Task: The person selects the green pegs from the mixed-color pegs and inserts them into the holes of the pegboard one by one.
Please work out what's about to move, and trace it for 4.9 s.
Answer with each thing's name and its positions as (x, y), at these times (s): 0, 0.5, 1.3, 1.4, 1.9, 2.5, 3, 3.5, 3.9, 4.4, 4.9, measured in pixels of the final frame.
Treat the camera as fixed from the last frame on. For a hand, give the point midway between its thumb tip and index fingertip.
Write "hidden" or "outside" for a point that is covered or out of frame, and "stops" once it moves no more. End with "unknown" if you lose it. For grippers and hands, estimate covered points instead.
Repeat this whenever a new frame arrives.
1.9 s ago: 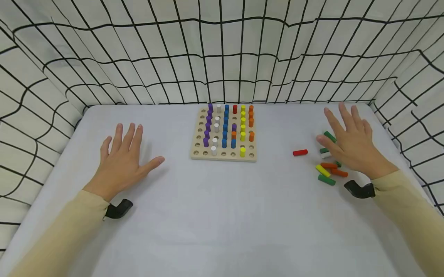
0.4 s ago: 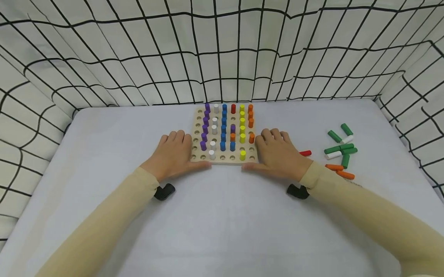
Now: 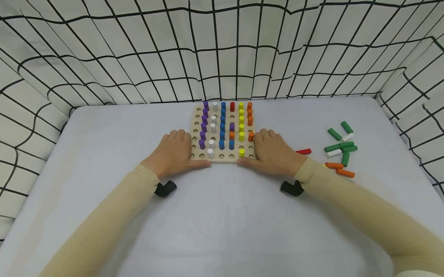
wooden pegboard with colored pegs: (223, 134) (224, 136) (233, 152) (234, 155) (241, 166) stops
left hand: (191, 157) (191, 159) (198, 177) (199, 180) (203, 195) (204, 183) (209, 175) (207, 178) unknown
right hand: (240, 155) (241, 160) (251, 178) (253, 181) (261, 194) (265, 195) (287, 167) (321, 133) (344, 118) (341, 123) (338, 119)

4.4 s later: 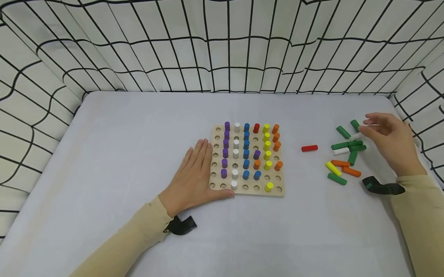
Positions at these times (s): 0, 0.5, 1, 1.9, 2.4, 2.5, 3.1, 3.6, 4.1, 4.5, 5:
green peg: (356, 125) (356, 125) (356, 125) (356, 124) (358, 124) (360, 122) (363, 122) (365, 122) (364, 122) (359, 120) (339, 113)
right hand: (352, 121) (349, 117) (351, 120) (346, 122) (350, 119) (351, 118) (351, 119) (350, 119) (348, 116) (346, 116) (327, 109)

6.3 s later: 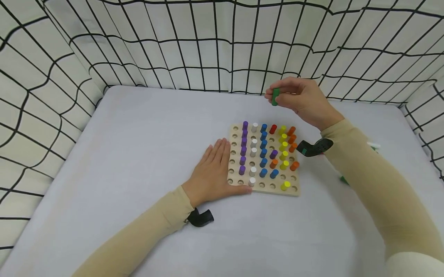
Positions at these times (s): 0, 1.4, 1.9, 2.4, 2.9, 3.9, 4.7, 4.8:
green peg: (275, 97) (234, 116) (235, 122) stops
right hand: (262, 95) (223, 114) (222, 120) (223, 121) (223, 121) (221, 119) (231, 111) (234, 110)

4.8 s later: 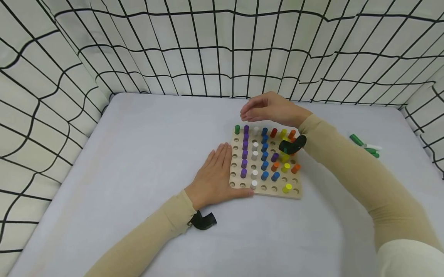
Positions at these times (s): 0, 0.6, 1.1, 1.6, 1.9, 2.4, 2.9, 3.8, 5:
right hand: (235, 114) (261, 109) (288, 106) (313, 107) (325, 109) (340, 113) (351, 117) (344, 130) (340, 137)

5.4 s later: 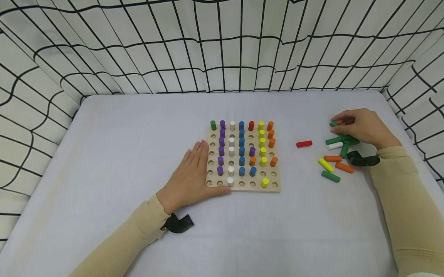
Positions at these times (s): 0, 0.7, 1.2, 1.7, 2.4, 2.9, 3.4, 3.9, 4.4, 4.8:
green peg: (335, 125) (335, 120) (335, 117) (330, 116) (316, 108) (297, 106) (273, 107) (253, 105) (241, 104) (227, 107)
right hand: (321, 126) (321, 121) (321, 117) (317, 113) (303, 107) (285, 103) (262, 104) (243, 102) (231, 102) (220, 104)

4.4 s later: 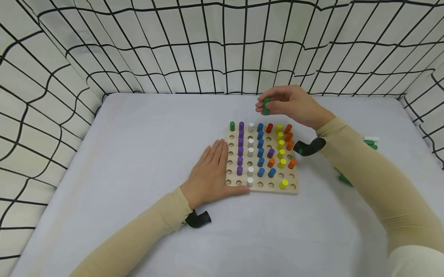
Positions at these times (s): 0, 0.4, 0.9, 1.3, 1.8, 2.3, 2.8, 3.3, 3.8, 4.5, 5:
green peg: (266, 106) (254, 109) (244, 113) (237, 118) (232, 121) (228, 126) (229, 130) (230, 131) stops
right hand: (253, 104) (242, 106) (231, 112) (225, 117) (220, 122) (217, 125) (217, 130) (219, 132) (218, 134) (215, 130) (217, 128)

